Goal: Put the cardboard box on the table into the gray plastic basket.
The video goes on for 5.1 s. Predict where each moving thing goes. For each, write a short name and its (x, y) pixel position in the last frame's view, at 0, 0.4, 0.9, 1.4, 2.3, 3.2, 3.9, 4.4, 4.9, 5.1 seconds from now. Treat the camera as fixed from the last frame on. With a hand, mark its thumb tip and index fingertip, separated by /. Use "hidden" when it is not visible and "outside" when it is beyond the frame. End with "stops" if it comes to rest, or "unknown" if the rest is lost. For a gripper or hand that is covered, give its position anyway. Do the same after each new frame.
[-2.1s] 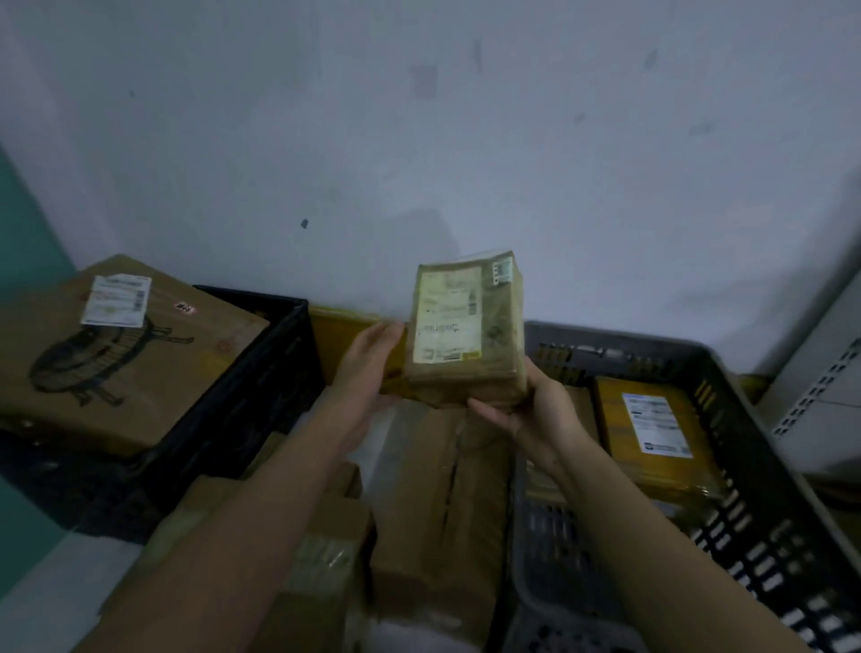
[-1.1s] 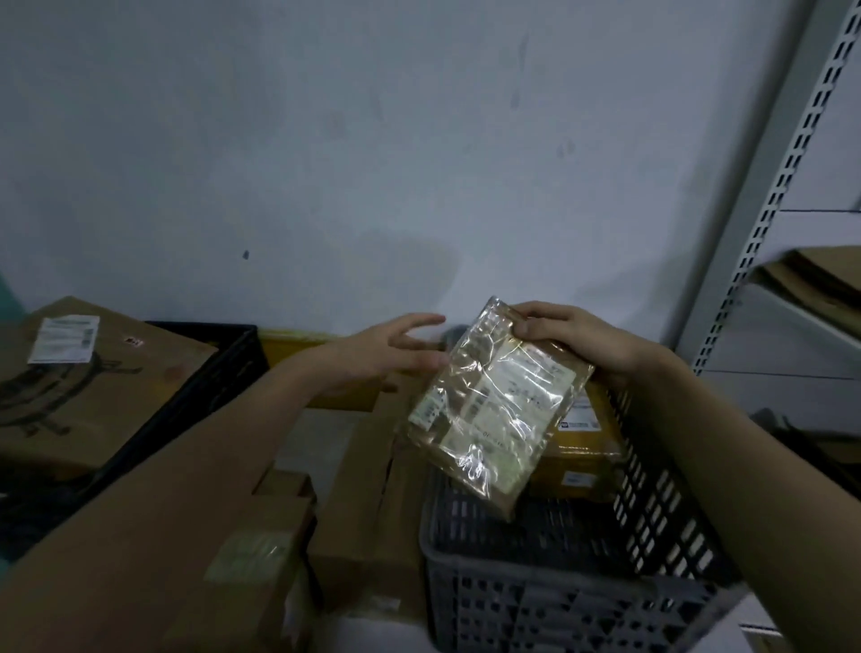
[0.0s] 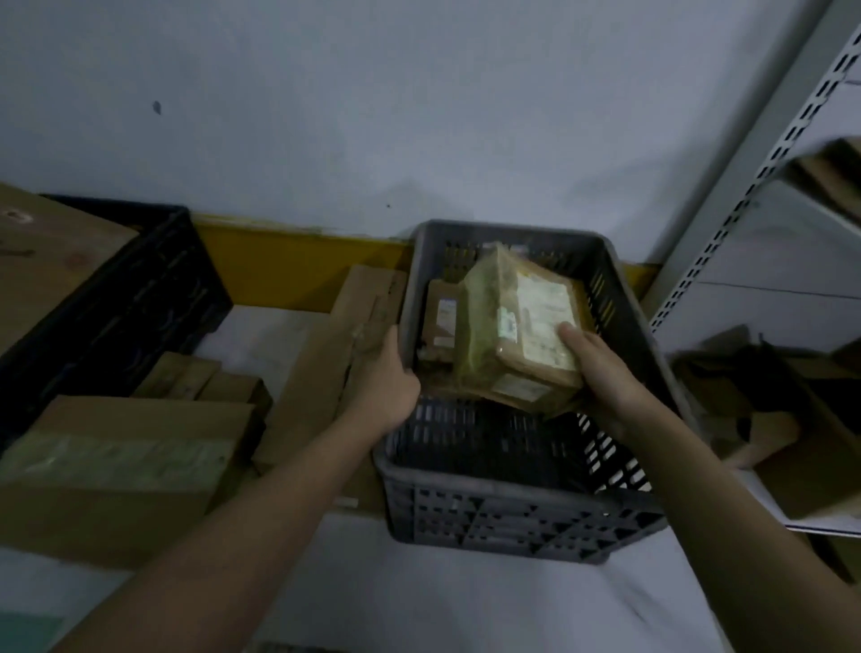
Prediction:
taped cardboard parcel with pale label: (522, 330) (473, 288) (459, 284) (459, 276) (459, 287) stops
small box marked 4-6: (234, 393) (234, 393) (234, 393) (234, 393) (234, 393) (238, 357) (214, 272) (277, 251) (440, 266) (530, 304)
left hand: (408, 367)/(388, 320) (410, 368)/(396, 306) (409, 364)/(397, 305) (411, 372)/(400, 312) (168, 341)/(174, 329) (186, 368)/(200, 370) (199, 256)/(181, 246) (243, 236)/(241, 223) (364, 262)/(365, 255) (424, 326)/(399, 298)
right hand: (561, 322)/(556, 332) (500, 267)/(520, 271) (481, 272)/(502, 275) (466, 251)/(485, 241) (203, 328)/(222, 319) (218, 319)/(243, 321) (225, 248)/(256, 240) (294, 249)/(301, 243) (472, 280)/(468, 286) (556, 321)/(554, 327)

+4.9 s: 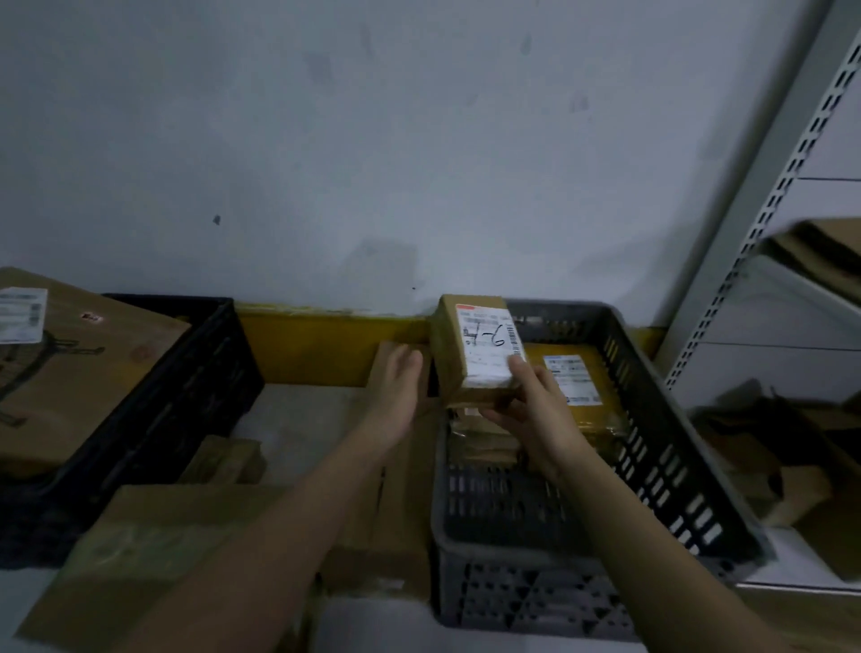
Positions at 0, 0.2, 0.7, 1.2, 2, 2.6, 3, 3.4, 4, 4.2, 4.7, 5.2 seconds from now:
small box marked 4-6: (478, 349) (559, 377) (572, 359) (482, 319) stops
small taped box with red sticker: (223, 462) (223, 462) (223, 462) (223, 462) (223, 462) (223, 462) (217, 462) (211, 462) (228, 461) (244, 427) (255, 364) (272, 338)
left hand: (415, 351)/(411, 342) (467, 404)/(440, 378) (459, 433)/(442, 375) (461, 425)/(444, 369) (464, 426)/(443, 371) (440, 406)/(437, 390) (260, 420)/(248, 406) (214, 440)/(209, 436) (206, 452)/(216, 449) (225, 429)/(234, 417) (202, 338)/(244, 341) (244, 344)/(240, 325)
right hand: (511, 362)/(505, 366) (586, 393)/(584, 398) (592, 366)/(597, 379) (503, 308)/(520, 322) (508, 320)/(515, 342) (429, 375)/(429, 383) (296, 391)/(309, 390) (235, 435)/(257, 445) (237, 450)/(262, 457) (256, 426)/(277, 418) (296, 339)/(307, 355) (289, 383)/(317, 331)

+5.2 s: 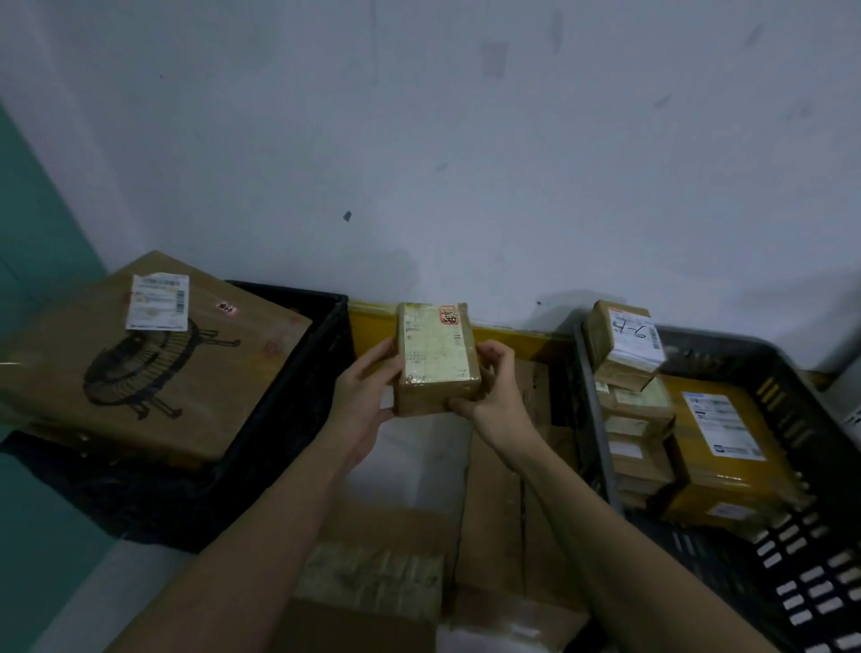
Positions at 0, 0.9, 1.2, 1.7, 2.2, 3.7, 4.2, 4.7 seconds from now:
small taped box with red sticker: (436, 357) (564, 376) (633, 363) (757, 386) (708, 384) stops
cardboard box with red Chinese characters: (366, 586) (366, 586) (366, 586) (366, 586) (366, 586) (366, 586) (366, 586) (333, 613)
left hand: (404, 359)/(395, 337) (522, 359)/(509, 339) (593, 328)/(571, 315) (638, 414)/(602, 373) (624, 430)/(597, 376) (578, 399)/(573, 386) (309, 482)/(300, 461) (250, 541)/(228, 516)
right hand: (445, 406)/(472, 350) (622, 372)/(603, 360) (687, 381)/(667, 369) (805, 402)/(805, 407) (750, 388)/(751, 393) (690, 370)/(667, 357) (432, 434)/(427, 425) (416, 513)/(430, 488)

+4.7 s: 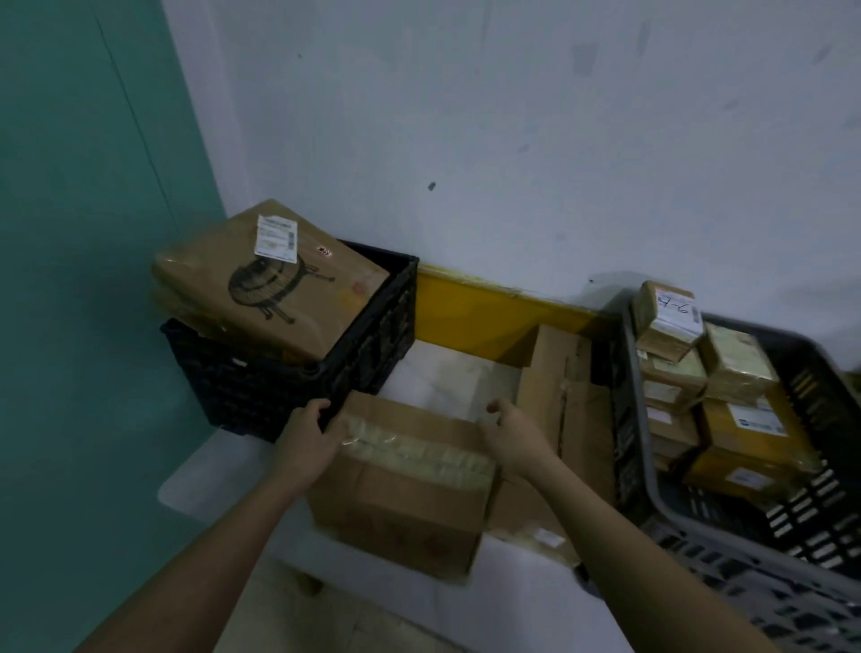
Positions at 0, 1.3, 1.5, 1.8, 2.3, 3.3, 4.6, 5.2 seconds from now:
cardboard box with red Chinese characters: (404, 482) (432, 358) (460, 296) (494, 245) (526, 256) (588, 233) (795, 496) (793, 506)
left hand: (347, 416)/(327, 400) (381, 309)/(345, 296) (391, 283)/(345, 246) (413, 253)/(402, 254) (439, 316)/(397, 249) (503, 240)/(491, 220) (720, 429)/(643, 399) (653, 469)/(645, 400)
right hand: (479, 415)/(488, 403) (524, 318)/(544, 300) (540, 308)/(578, 270) (561, 322)/(600, 260) (556, 322)/(599, 278) (669, 258)/(686, 247) (835, 513)/(829, 525) (714, 479)/(710, 441)

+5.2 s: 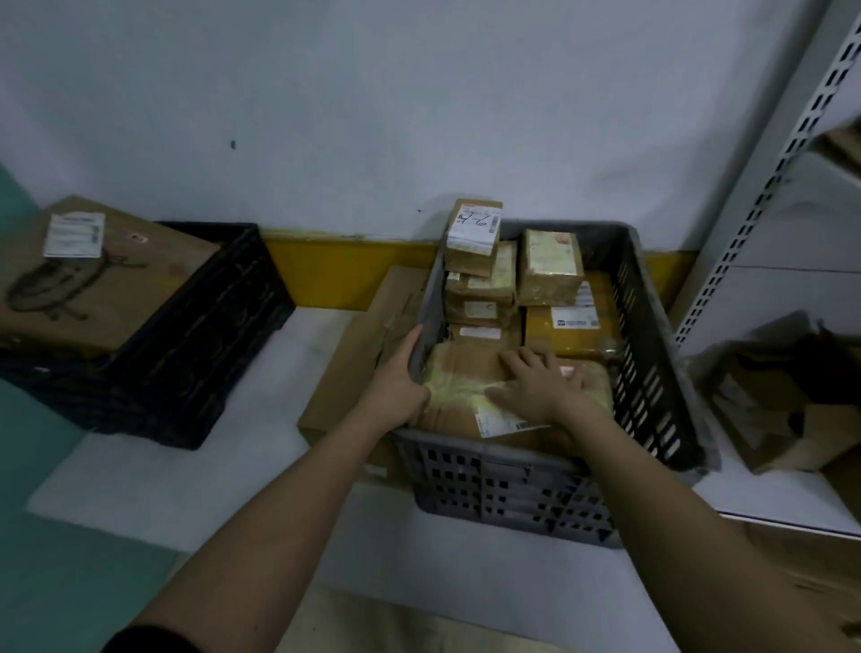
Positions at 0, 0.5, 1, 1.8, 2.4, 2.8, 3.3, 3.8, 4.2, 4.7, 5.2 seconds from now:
large plain cardboard box with two white labels: (357, 390) (357, 390) (369, 396) (332, 380) (256, 294) (259, 276) (253, 259) (296, 167) (449, 149) (618, 191) (542, 287)
left hand: (423, 389)/(418, 324) (384, 360)/(375, 345) (343, 397)/(312, 380) (270, 406)/(270, 383) (184, 357)/(190, 322) (33, 239)/(112, 249) (143, 250)/(161, 250) (182, 186)/(196, 180) (321, 181)/(334, 173) (525, 246)/(484, 228) (483, 220)/(465, 232)
right hand: (484, 386)/(500, 349) (486, 388)/(501, 352) (393, 353)/(432, 332) (397, 360)/(423, 334) (301, 280)/(341, 272) (329, 300)/(348, 259) (289, 298)/(337, 251) (362, 186)/(412, 175) (487, 180)/(562, 188) (676, 206)/(715, 188) (590, 249)/(645, 229)

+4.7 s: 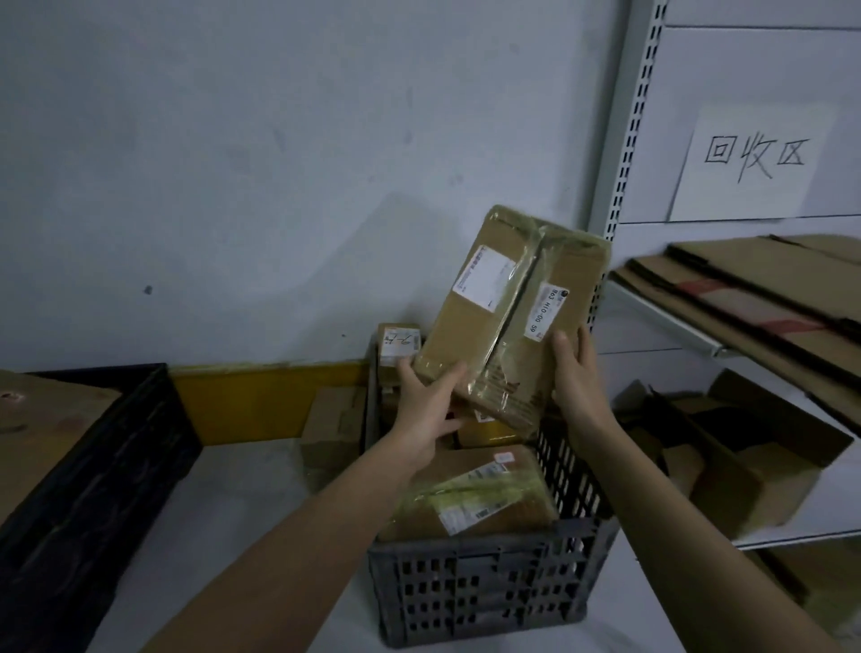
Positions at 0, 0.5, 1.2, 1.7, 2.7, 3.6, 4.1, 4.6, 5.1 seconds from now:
large plain cardboard box with two white labels: (513, 316) (471, 390) (463, 400) (473, 395) (479, 384) stops
flat cardboard box with barcode label: (335, 420) (335, 420) (335, 420) (335, 420) (323, 414) (290, 385) (231, 356) (276, 354) (452, 425)
left hand: (466, 363)/(430, 351) (432, 347)/(411, 355) (396, 365)/(401, 340) (411, 352)/(422, 342) (291, 394)/(281, 390) (265, 372)/(267, 385) (200, 348)/(219, 342) (206, 341)/(208, 336) (368, 400)/(373, 401)
right hand: (557, 329)/(573, 315) (511, 360)/(539, 342) (488, 394)/(521, 356) (498, 386)/(524, 357) (306, 393)/(322, 383) (276, 402)/(298, 369) (258, 350)/(289, 328) (329, 335)/(343, 348) (499, 417)/(502, 417)

